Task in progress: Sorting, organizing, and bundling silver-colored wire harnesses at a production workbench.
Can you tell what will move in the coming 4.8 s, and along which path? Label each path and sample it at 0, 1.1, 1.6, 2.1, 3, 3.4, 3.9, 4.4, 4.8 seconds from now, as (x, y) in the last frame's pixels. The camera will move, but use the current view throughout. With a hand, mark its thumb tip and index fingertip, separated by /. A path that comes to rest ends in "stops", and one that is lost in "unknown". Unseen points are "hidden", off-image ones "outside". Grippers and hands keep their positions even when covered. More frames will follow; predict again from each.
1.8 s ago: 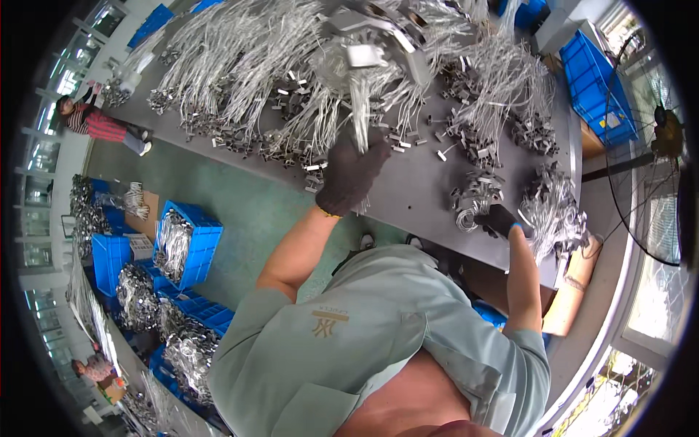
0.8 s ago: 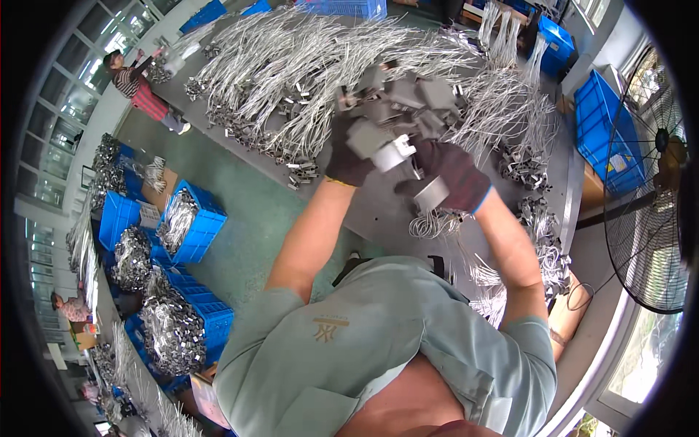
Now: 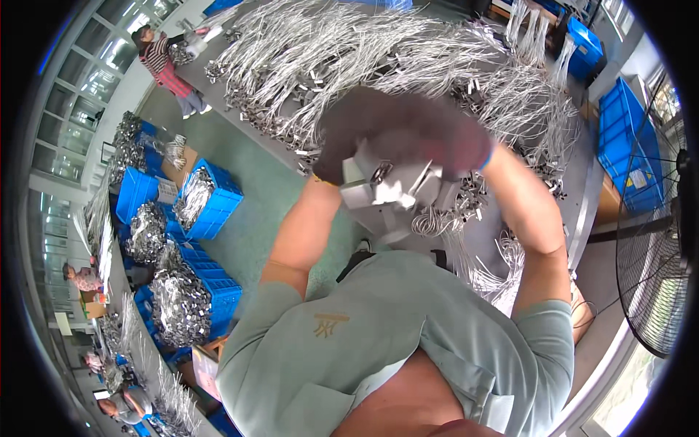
silver wire harness bundle: (388, 175) (328, 196) (300, 188) (408, 184) (344, 169) (365, 156) (358, 187) (376, 164) (427, 180)
left hand: (390, 139)/(391, 114) (339, 140)/(355, 159) (298, 130)/(321, 142) (423, 138)/(439, 137) (323, 131)/(320, 150) (358, 119)/(365, 100) (401, 170)/(409, 149) (381, 114)/(393, 127) (447, 163)/(440, 175)
right hand: (396, 171)/(361, 152) (447, 130)/(445, 107) (509, 102)/(515, 91) (415, 80)/(405, 79) (500, 100)/(504, 99) (415, 128)/(409, 109) (438, 197)/(437, 184) (442, 107)/(431, 100) (484, 58)/(471, 54)

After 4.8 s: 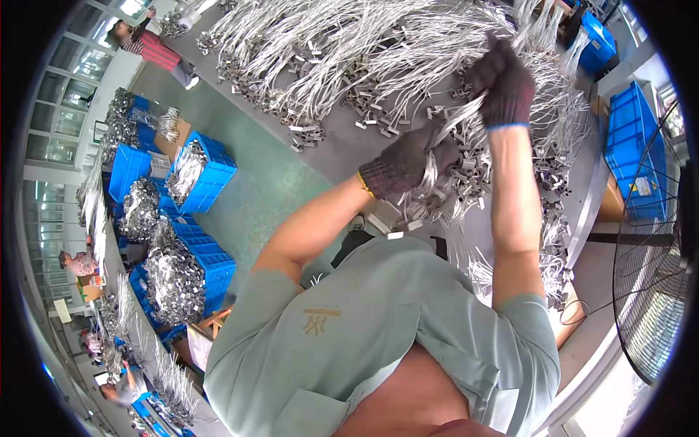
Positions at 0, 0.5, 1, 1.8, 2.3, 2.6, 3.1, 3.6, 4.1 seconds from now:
silver wire harness bundle: (431, 169) (463, 174) (386, 115) (403, 133) (364, 83) (428, 149) (400, 121) (382, 156) (382, 156)
silver wire harness bundle: (447, 200) (447, 200) (447, 200) (447, 200) (447, 200) (447, 200) (447, 200) (447, 200) (463, 202)
left hand: (454, 152)/(445, 164) (488, 162)/(476, 166) (373, 63)/(374, 83) (394, 95)/(406, 95) (368, 115)/(368, 106) (426, 173)/(415, 170) (400, 144)/(392, 139) (400, 207)/(399, 194) (413, 206)/(421, 187)
right hand: (504, 41)/(488, 35) (552, 23)/(546, 24) (526, 86)/(530, 84) (397, 93)/(402, 85) (514, 39)/(515, 25) (464, 32)/(465, 28) (521, 122)/(515, 103) (448, 237)/(448, 234) (458, 234)/(454, 226)

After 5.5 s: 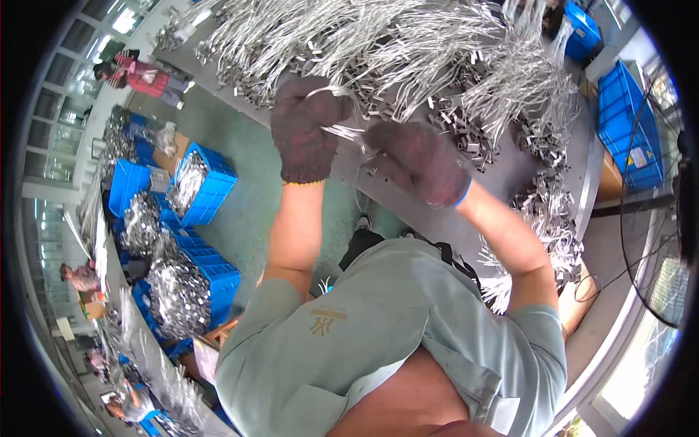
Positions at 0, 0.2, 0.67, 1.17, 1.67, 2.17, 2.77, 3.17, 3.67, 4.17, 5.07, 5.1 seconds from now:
silver wire harness bundle: hidden hidden (431, 180) (431, 180) (431, 180) (431, 180) (435, 130) (433, 132) (385, 142) (361, 147) (300, 154) (299, 154)
silver wire harness bundle: (344, 129) (364, 158) (375, 124) (398, 136) (437, 164) (394, 123) (380, 138) hidden hidden hidden hidden hidden
left hand: (337, 97)/(336, 88) (325, 137)/(328, 120) (374, 146)/(380, 118) (406, 145)/(405, 133) (432, 187)/(427, 193) (392, 137)/(382, 123) (425, 148)/(430, 140) (410, 125)/(413, 102) (373, 101)/(376, 81) (326, 79)/(349, 57) (308, 102)/(325, 105) (301, 94)/(322, 101)
right hand: (379, 158)/(369, 128) (393, 157)/(396, 87) (408, 131)/(399, 106) (404, 100)/(395, 91) (484, 32)/(480, 20) (450, 212)/(463, 202) (444, 177)/(452, 157) (512, 73)/(447, 76) (447, 115)/(429, 99) (373, 156)/(368, 74) (492, 35)/outside (495, 10)/outside

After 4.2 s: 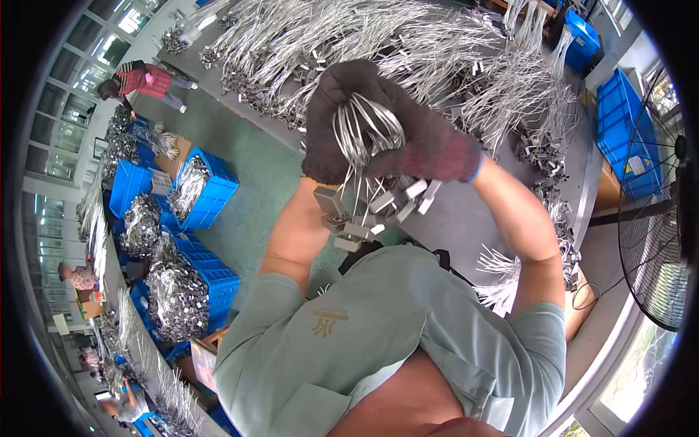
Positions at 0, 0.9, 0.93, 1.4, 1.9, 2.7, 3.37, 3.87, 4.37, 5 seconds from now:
silver wire harness bundle: (366, 153) (308, 160) (306, 160) (395, 174) (399, 176) (321, 162) (382, 122) (403, 110) (408, 130) (395, 124)
left hand: (334, 87)/(357, 67) (315, 109)/(331, 113) (308, 101)/(329, 109) (424, 153)/(429, 153) (402, 174)/(402, 170) (299, 106)/(313, 119) (372, 112)/(378, 120) (401, 131)/(392, 121) (393, 162)/(396, 155) (378, 144)/(370, 121)
right hand: (377, 162)/(373, 84) (492, 48)/(493, 12) (496, 24)/outside (417, 43)/(388, 38) (460, 30)/(457, 30) (366, 124)/(370, 85) (378, 98)/(385, 91) (422, 86)/(411, 71) (483, 22)/(486, 32) (540, 254)/(551, 253)

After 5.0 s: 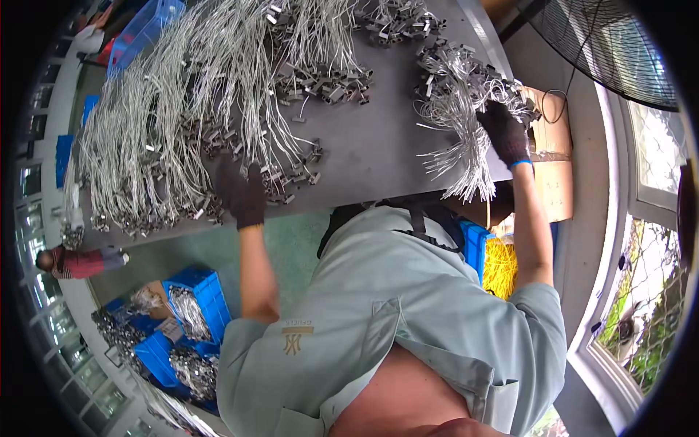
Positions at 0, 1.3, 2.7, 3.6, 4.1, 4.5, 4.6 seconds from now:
silver wire harness bundle: (470, 104) (414, 65) (237, 200) (327, 235) (264, 243) (324, 185) (327, 182)
left hand: (253, 167)/(230, 157) (418, 79)/(416, 66) (213, 155)/(198, 144) (273, 211)/(271, 169) (248, 216)/(250, 210) (304, 160)/(292, 137) (298, 155)/(292, 133)
right hand: (478, 113)/(488, 102) (441, 99)/(442, 82) (425, 241)/(351, 228) (342, 198)/(261, 152) outside (233, 120)/(239, 149) (227, 110)/(232, 140)

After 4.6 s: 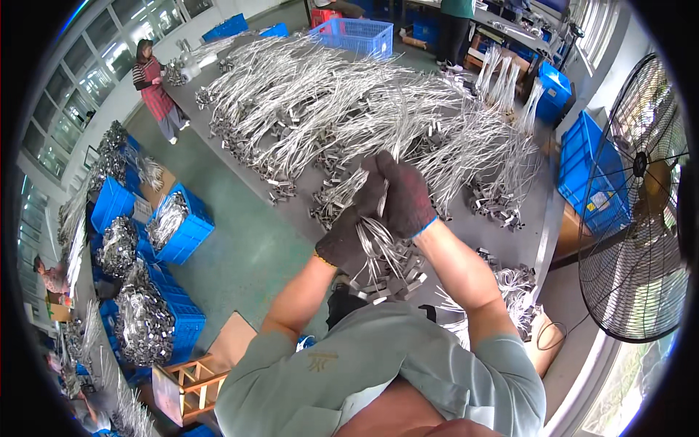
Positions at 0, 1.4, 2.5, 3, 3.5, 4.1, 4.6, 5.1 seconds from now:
silver wire harness bundle: (379, 240) (290, 244) (351, 223) (371, 226) (270, 236) (355, 196) (361, 167) (382, 180)
left hand: (377, 214)/(387, 201) (280, 216)/(277, 204) (349, 187)/(362, 185) (384, 215)/(381, 216) (237, 200)/(253, 198) (335, 156)/(349, 162) (366, 184)/(366, 178) (369, 219)/(368, 209)
right hand: (383, 154)/(367, 168) (335, 175)/(332, 155) (365, 145)/(342, 159) (363, 126)/(356, 133) (370, 147)/(388, 131) (347, 159)/(350, 153) (391, 133)/(381, 131) (431, 96)/(432, 97)

